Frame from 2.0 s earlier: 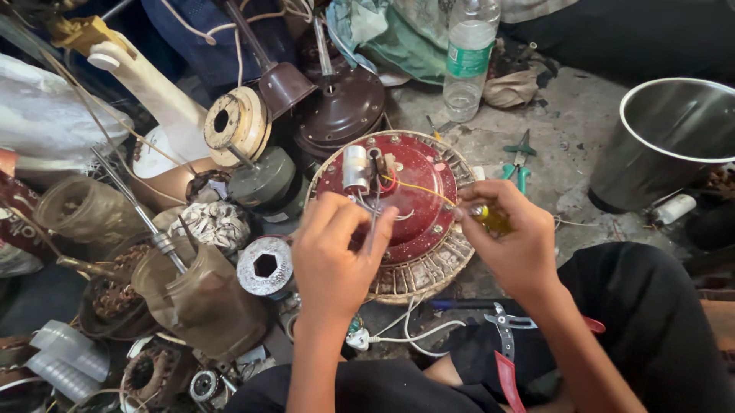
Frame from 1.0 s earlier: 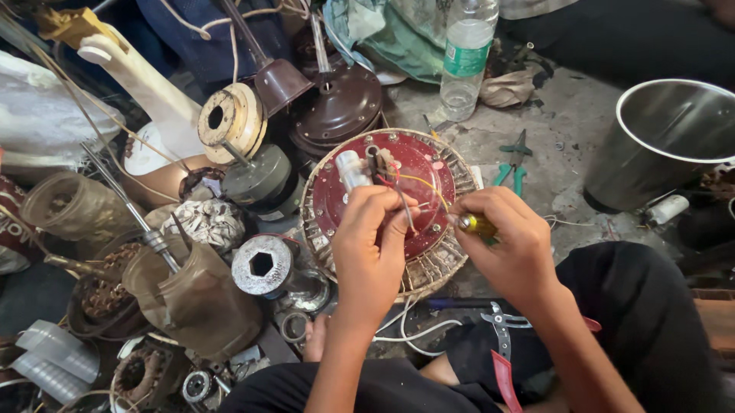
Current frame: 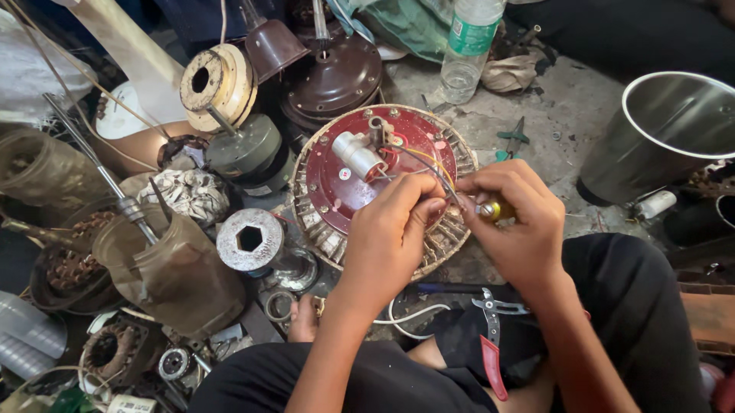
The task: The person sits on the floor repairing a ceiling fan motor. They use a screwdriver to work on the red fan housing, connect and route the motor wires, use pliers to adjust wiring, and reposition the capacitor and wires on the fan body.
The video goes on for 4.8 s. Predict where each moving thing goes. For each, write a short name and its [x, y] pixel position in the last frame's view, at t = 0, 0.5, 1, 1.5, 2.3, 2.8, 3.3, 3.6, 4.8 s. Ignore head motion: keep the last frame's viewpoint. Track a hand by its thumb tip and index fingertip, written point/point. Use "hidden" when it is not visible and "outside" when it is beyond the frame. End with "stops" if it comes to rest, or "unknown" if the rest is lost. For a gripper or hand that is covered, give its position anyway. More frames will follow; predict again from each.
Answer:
yellow-handled screwdriver: [494, 210] [499, 214] [505, 213] [502, 216] [515, 195] [511, 205] [508, 196] [497, 203] [497, 216]
red fan motor with wires: [379, 174] [380, 173] [387, 168] [381, 176] [384, 166] [387, 165] [391, 166] [392, 167] [386, 165]
left hand: [441, 202]/[433, 193] [443, 207]/[445, 197] [444, 204]/[450, 196] [450, 212]/[453, 201] [451, 204]/[451, 198] [446, 206]/[455, 195] [446, 205]/[447, 197] [450, 207]/[447, 199] [435, 216]/[434, 208]
right hand: [462, 199]/[470, 183] [465, 201]/[471, 192] [466, 202]/[473, 191] [467, 203]/[472, 192] [470, 199]/[472, 190] [469, 206]/[477, 194] [471, 203]/[465, 195] [463, 210]/[462, 206] [455, 223]/[463, 204]

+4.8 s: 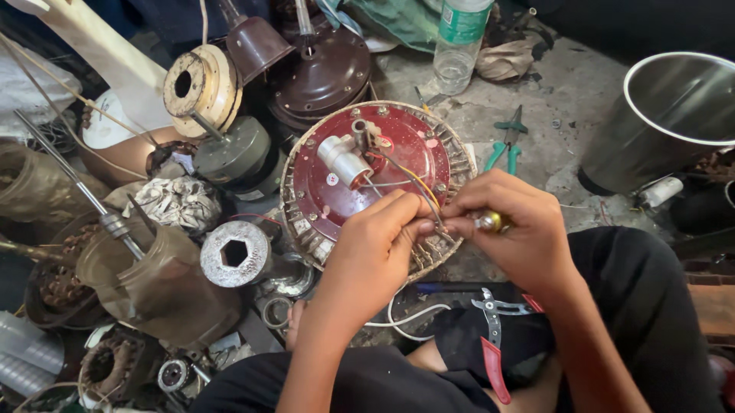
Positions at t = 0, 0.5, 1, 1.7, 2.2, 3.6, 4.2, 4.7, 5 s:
yellow-handled screwdriver: [490, 221] [483, 235] [490, 249] [506, 247] [480, 223] [483, 222] [492, 238] [473, 239] [493, 225]
left hand: [424, 224]/[423, 217] [418, 215]/[425, 212] [431, 214]/[432, 208] [430, 218]/[431, 211] [431, 221]/[434, 205] [443, 206]/[444, 204] stops
right hand: [447, 230]/[454, 210] [434, 231]/[445, 198] [457, 219]/[463, 208] [459, 218]/[463, 211] [454, 210]/[452, 195] [458, 203]/[461, 214] [453, 219]/[465, 198] [461, 202]/[457, 213] [456, 219]/[469, 193]

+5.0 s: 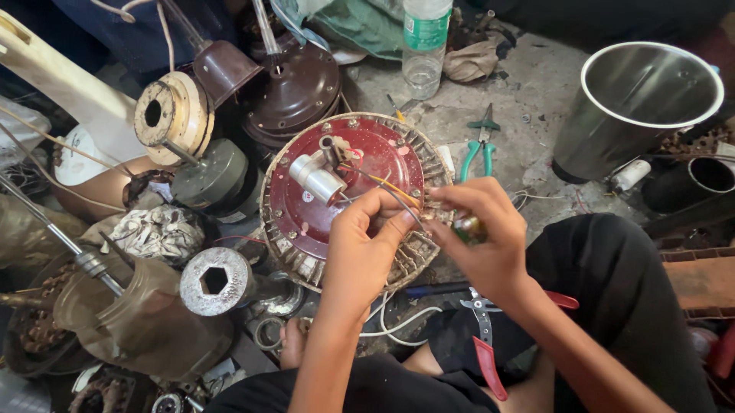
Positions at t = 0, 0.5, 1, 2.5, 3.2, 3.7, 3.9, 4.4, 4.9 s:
yellow-handled screwdriver: [466, 226] [455, 224] [457, 242] [459, 230] [475, 217] [458, 205] [470, 248] [462, 232] [449, 219]
red fan motor with wires: [348, 187] [348, 186] [349, 186] [345, 190] [343, 193] [343, 193] [344, 193] [342, 192] [337, 199]
left hand: [413, 215]/[416, 210] [413, 216]/[416, 211] [414, 214]/[416, 210] [415, 212]/[418, 207] [414, 215]/[417, 210] [415, 215]/[417, 211] [414, 215]/[416, 212] [416, 213]/[418, 209] [306, 198]/[296, 172]
right hand: [431, 224]/[440, 198] [428, 210]/[428, 217] [424, 220]/[434, 205] [434, 221]/[442, 208] [431, 218]/[437, 203] [437, 212]/[438, 212] [453, 205]/[451, 229] [430, 223]/[439, 207] [427, 209]/[430, 207]

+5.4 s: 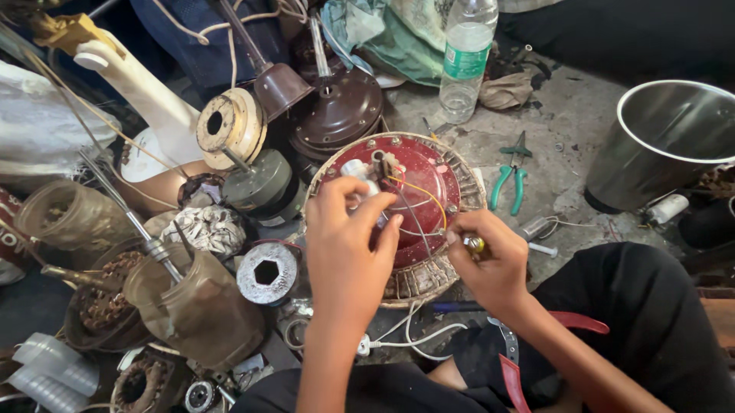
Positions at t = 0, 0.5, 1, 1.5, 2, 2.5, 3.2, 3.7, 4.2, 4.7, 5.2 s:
yellow-handled screwdriver: [474, 244] [487, 226] [458, 261] [459, 260] [460, 210] [453, 184] [483, 191] [466, 213] [475, 230] [464, 236] [481, 226]
silver cylindrical capacitor: [361, 178] [367, 180] [366, 179] [366, 178] [359, 173] [360, 161] [356, 167] [357, 177] stops
left hand: [396, 222]/[388, 206] [402, 236]/[390, 232] [398, 245]/[415, 214] [408, 252]/[425, 220] [402, 223]/[388, 217] [389, 213]/[375, 210] [389, 229]/[377, 219] [415, 252]/[401, 239] [430, 252]/[420, 237] [429, 244]/[428, 226] [425, 240]/[423, 219]
right hand: [452, 234]/[456, 229] [462, 221]/[466, 213] [449, 259]/[440, 240] [453, 261]/[441, 241] [437, 212]/[435, 201] [428, 186]/[427, 179] [445, 188]/[436, 185] [432, 224]/[434, 234] [446, 240]/[446, 239] [451, 250]/[441, 232] [447, 231]/[441, 240]

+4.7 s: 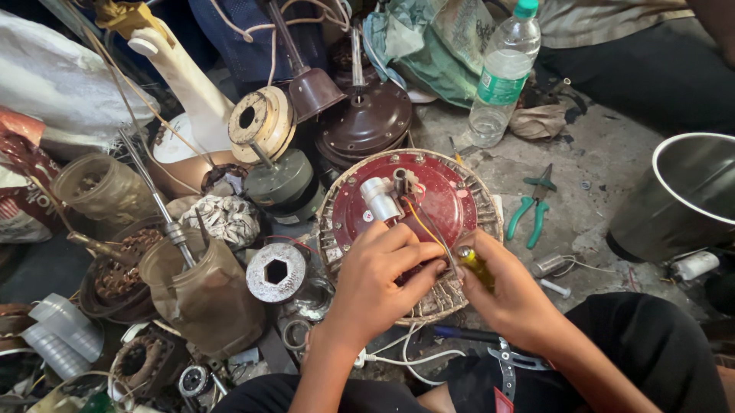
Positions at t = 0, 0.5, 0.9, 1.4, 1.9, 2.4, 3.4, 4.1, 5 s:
yellow-handled screwdriver: [475, 265] [493, 258] [474, 262] [497, 257] [495, 234] [497, 245] [460, 279] [488, 256] [477, 316]
silver cylindrical capacitor: [380, 201] [380, 198] [380, 197] [379, 195] [382, 200] [386, 202] [383, 181] stops
red fan motor with wires: [404, 218] [404, 218] [405, 218] [406, 217] [405, 214] [406, 212] [411, 207] [416, 207] [400, 222]
left hand: [439, 270]/[440, 252] [436, 265]/[436, 244] [436, 266]/[437, 243] [430, 261]/[439, 233] [443, 268]/[441, 260] [445, 277]/[434, 277] [433, 241]/[421, 239] [407, 230]/[420, 219] [409, 242]/[410, 243]
right hand: [461, 277]/[453, 257] [459, 258]/[452, 265] [453, 267]/[449, 271] [453, 261]/[447, 251] [458, 226]/[450, 239] [461, 231]/[452, 246] [442, 276]/[446, 275] [486, 264]/[489, 259] [516, 201]/[538, 212]

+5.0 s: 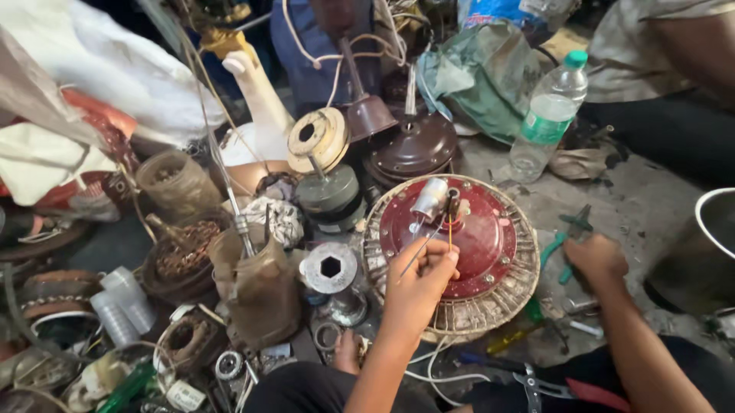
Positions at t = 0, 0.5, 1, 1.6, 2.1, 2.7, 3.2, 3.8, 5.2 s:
green-handled pliers: [571, 237] [578, 247] [549, 356] [494, 340] [491, 318] [479, 294] [466, 276] [464, 272] [575, 281]
red fan motor with wires: [448, 236] [451, 236] [450, 239] [441, 245] [436, 245] [436, 244] [433, 245] [436, 244] [459, 233]
left hand: [455, 255]/[454, 257] [440, 257]/[437, 263] [433, 257]/[431, 259] [433, 263]/[430, 268] [424, 257]/[424, 263] [430, 264]/[431, 267] [429, 265]/[428, 267] [429, 265]/[428, 268] [434, 251]/[433, 233]
right hand: [553, 235]/[574, 248] [553, 245]/[593, 235] [530, 361]/[517, 372] [502, 389]/[468, 349] [503, 356]/[479, 315] [486, 331]/[464, 294] [474, 313]/[451, 266] [457, 299]/[455, 255] [578, 300]/[589, 280]

